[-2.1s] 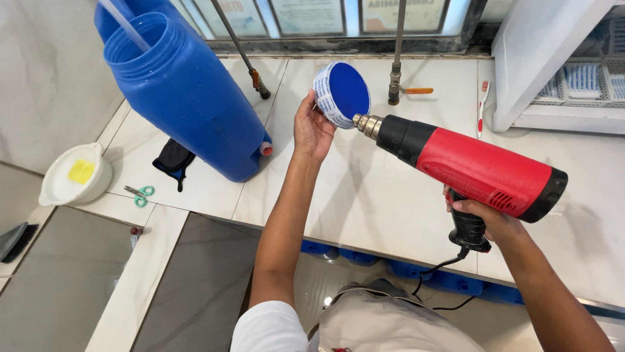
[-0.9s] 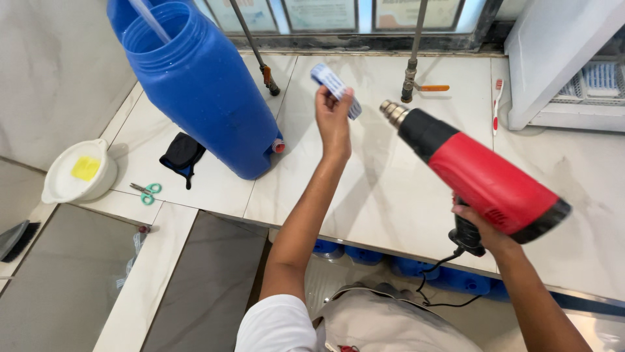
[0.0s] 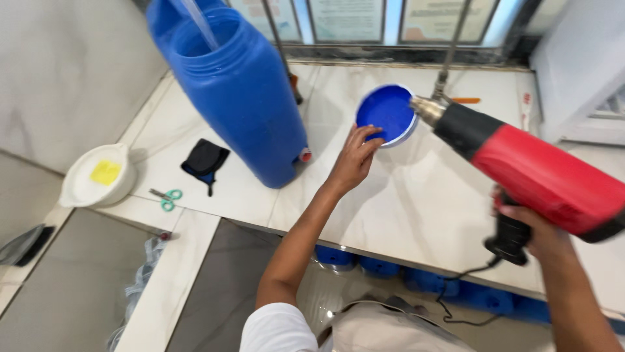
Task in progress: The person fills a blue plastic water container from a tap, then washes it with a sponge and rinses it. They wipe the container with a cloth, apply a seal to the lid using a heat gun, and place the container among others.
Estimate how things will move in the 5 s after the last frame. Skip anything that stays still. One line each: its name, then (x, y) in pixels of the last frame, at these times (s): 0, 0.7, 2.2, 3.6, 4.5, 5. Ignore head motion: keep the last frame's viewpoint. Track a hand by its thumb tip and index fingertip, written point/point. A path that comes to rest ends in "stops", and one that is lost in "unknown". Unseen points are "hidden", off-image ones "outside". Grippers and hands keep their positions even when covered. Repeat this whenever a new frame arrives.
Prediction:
red and black heat gun: (527, 171) (554, 181) outside outside outside outside
round blue lid with printed seal band: (387, 115) (331, 147) (337, 157) stops
small white printed shrink seal: hidden hidden (546, 117) outside outside outside
left hand: (371, 152)/(383, 141) (329, 172)/(333, 158) (545, 116)/(539, 118) outside outside (221, 1)/outside
right hand: (504, 213)/(500, 195) (530, 220)/(521, 206) outside (406, 1)/outside outside outside

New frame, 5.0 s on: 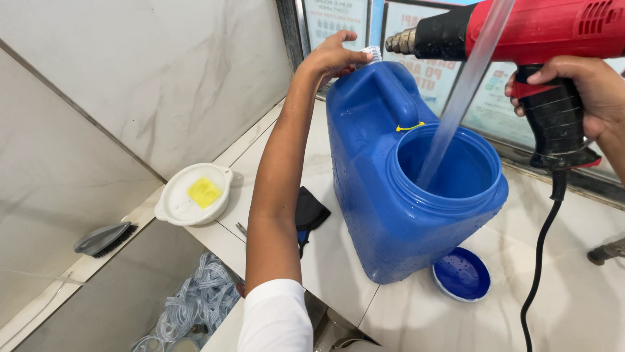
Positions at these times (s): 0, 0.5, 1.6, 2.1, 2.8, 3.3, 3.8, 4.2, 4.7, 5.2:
red and black heat gun: (522, 32) (514, 29) outside hidden hidden hidden hidden hidden hidden hidden
black and blue cloth: (310, 212) (310, 212) (310, 212) (310, 212) (310, 212) (300, 196) (294, 227) (184, 269) (191, 271) (238, 249)
left hand: (371, 58)/(353, 34) (355, 35)/(344, 36) (577, 243)/(607, 238) (583, 269)/(596, 268) (337, 251)/(335, 242) (317, 206)/(306, 184) (299, 235)/(292, 217) (225, 270)/(232, 266) (237, 270)/(236, 270) (235, 224)/(244, 225)
right hand: (536, 81)/(517, 83) (534, 75)/(516, 76) outside outside (468, 265)/(452, 248) (379, 291)/(365, 280) (312, 202)/(305, 199) (186, 247)/(182, 246) (190, 254)/(204, 263) (281, 210)/(255, 229)

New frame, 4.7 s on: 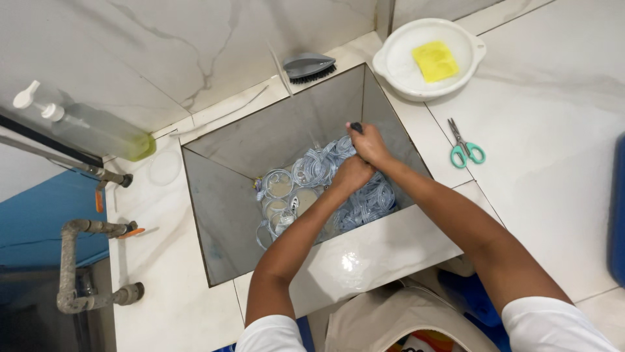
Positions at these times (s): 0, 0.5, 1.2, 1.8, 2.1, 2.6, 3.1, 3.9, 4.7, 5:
black and blue cloth: (359, 142) (438, 150) outside outside outside outside outside outside outside outside
left hand: (379, 160)/(375, 158) (416, 116)/(420, 121) (491, 153)/(490, 129) (502, 162)/(507, 141) (523, 170)/(532, 149) (555, 181)/(569, 171) (617, 145)/(615, 109) (502, 135)/(506, 118) (486, 143)/(495, 129) (518, 131)/(520, 110)
right hand: (346, 122)/(351, 136) (483, 127)/(427, 132) outside outside (571, 230)/(602, 200) (587, 247)/outside outside outside outside/(607, 129) outside

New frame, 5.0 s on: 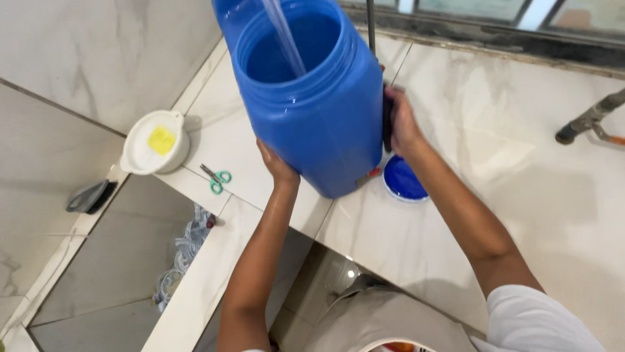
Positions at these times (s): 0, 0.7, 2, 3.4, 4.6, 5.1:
black and blue cloth: (388, 117) (317, 128) outside (332, 149) (530, 258) (577, 202)
left hand: (259, 137)/(262, 121) (281, 204)/(279, 164) outside (331, 140)/(340, 136) (528, 198)/(522, 202) (518, 196)/(515, 179)
right hand: (390, 89)/(371, 90) (287, 176)/(312, 124) (442, 140)/(483, 103) (451, 137)/(492, 107) (589, 282)/(589, 263) outside

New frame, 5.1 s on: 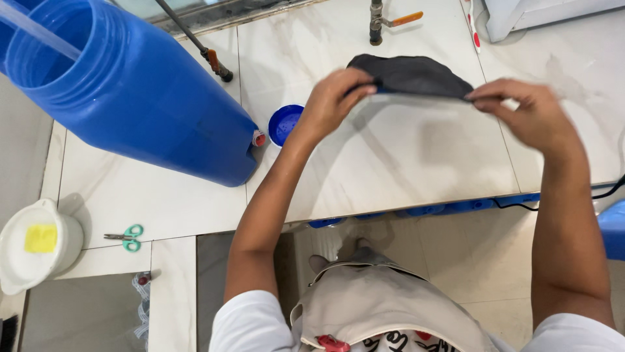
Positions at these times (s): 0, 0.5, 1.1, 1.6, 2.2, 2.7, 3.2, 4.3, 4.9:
round blue lid with printed seal band: (285, 125) (285, 125) (292, 119) (273, 177) (168, 237) (125, 222) (144, 214) outside (65, 350)
black and blue cloth: (410, 78) (399, 132) (357, 78) (271, 97) (300, 178) (365, 109) (477, 166) (170, 150) (189, 180)
left hand: (372, 95)/(365, 85) (368, 119)/(364, 114) (331, 150)/(304, 110) (318, 225)/(303, 187) (144, 264)/(163, 233) (87, 261)/(100, 219) (125, 237)/(140, 208) (106, 346)/(105, 337) (119, 327)/(111, 327)
right hand: (479, 110)/(475, 103) (439, 117)/(433, 103) (347, 84)/(343, 65) (244, 113)/(234, 97) (298, 201)/(282, 183) (354, 118)/(348, 97) (482, 152)/(496, 135) (192, 125)/(194, 104) (226, 150)/(223, 128)

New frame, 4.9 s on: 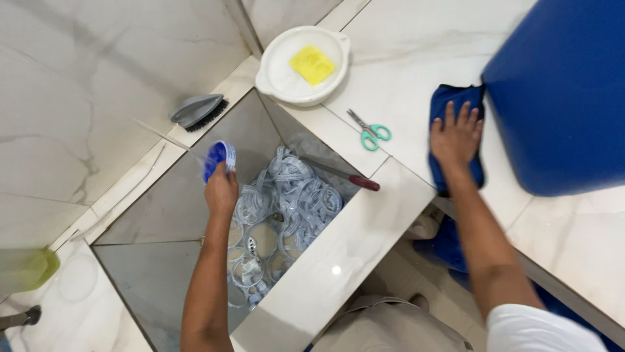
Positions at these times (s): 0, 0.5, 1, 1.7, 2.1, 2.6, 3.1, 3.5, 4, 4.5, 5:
round blue lid with printed seal band: (220, 161) (288, 123) (349, 82) (427, 89) (382, 96) (320, 61) outside outside outside outside outside
black and blue cloth: (457, 137) (442, 136) stops
left hand: (232, 171)/(226, 164) (261, 127)/(268, 122) (339, 96)/(347, 87) (418, 88)/(417, 85) (382, 77)/(381, 89) (317, 50)/(305, 46) outside outside outside outside outside
right hand: (435, 121)/(451, 102) (450, 159)/(449, 141) outside/(624, 98) (572, 41)/(572, 20) (581, 33)/(582, 11) (581, 31)/(582, 10) (598, 23)/(601, 0) (604, 28)/(605, 8) (569, 49)/(581, 25) (553, 94)/(566, 56) (541, 63)/(563, 33)

